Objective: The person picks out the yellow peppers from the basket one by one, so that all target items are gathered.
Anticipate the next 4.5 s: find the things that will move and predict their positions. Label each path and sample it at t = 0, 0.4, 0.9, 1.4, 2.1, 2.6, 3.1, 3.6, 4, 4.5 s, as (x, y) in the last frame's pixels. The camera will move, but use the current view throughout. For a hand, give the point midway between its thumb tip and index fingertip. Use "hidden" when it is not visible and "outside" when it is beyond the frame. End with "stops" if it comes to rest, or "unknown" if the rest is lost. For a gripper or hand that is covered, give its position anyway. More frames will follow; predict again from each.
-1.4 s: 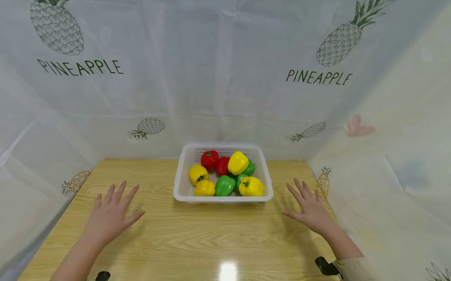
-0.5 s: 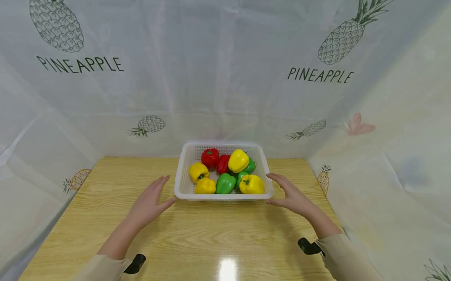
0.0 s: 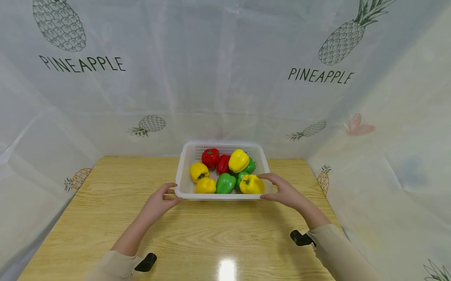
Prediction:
yellow bell pepper: (252, 185) (252, 185) (251, 184) (250, 185) (250, 181) (256, 179) (265, 173) (273, 169) (278, 168) (283, 168)
right hand: (260, 188) (256, 187) (252, 189) (251, 188) (251, 185) (260, 181) (268, 174) (278, 166) (283, 164) (287, 165)

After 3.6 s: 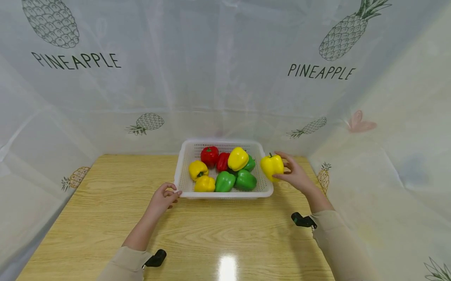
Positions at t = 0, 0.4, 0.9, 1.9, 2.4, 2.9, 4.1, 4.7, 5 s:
yellow bell pepper: (272, 168) (277, 166) (283, 166) (281, 167) (280, 169) stops
right hand: (277, 164) (283, 162) (287, 163) (284, 168) (283, 169) (283, 170) (284, 167) (283, 159) (275, 156)

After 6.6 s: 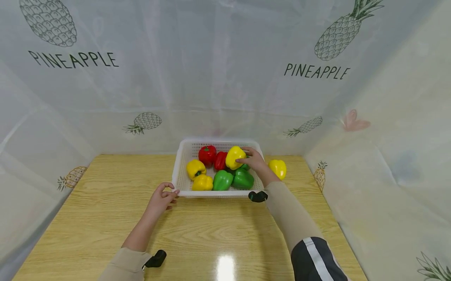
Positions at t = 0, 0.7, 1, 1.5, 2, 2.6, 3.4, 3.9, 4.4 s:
yellow bell pepper: (235, 158) (235, 158) (236, 158) (239, 156) (247, 155) (260, 160) (278, 165) (287, 170) (291, 175)
right hand: (239, 155) (239, 155) (239, 155) (242, 154) (252, 153) (267, 158) (286, 161) (297, 165) (301, 171)

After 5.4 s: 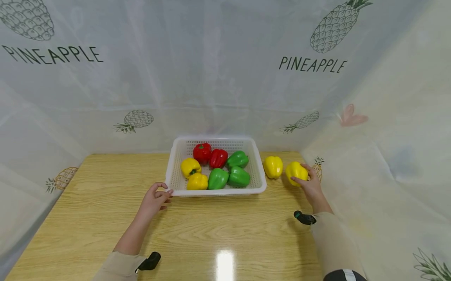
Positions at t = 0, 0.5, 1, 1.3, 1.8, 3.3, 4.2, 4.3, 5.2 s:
right hand: (301, 171) (303, 173) (302, 172) (302, 171) (301, 170) (302, 170) (301, 174) (296, 173) (262, 171)

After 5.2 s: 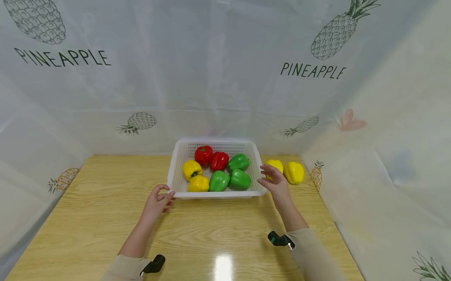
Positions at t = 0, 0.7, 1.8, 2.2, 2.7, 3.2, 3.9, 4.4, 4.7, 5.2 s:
right hand: (263, 174) (234, 177) (205, 180) (200, 179) (197, 180) (193, 185) (194, 187) (196, 184) (198, 183) (190, 185)

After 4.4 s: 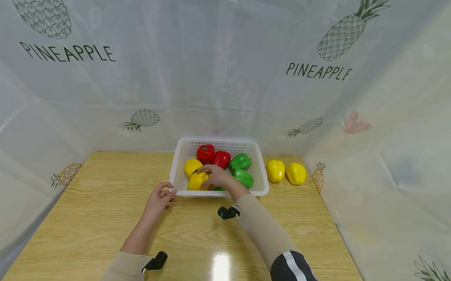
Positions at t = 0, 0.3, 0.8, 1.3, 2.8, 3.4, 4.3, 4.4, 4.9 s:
yellow bell pepper: (199, 182) (192, 184) (194, 183) (195, 182) (213, 176) (240, 175) (265, 181) (268, 182) (283, 186)
right hand: (198, 182) (200, 182) (192, 184) (190, 184) (217, 172) (246, 172) (272, 184) (274, 185) (288, 191)

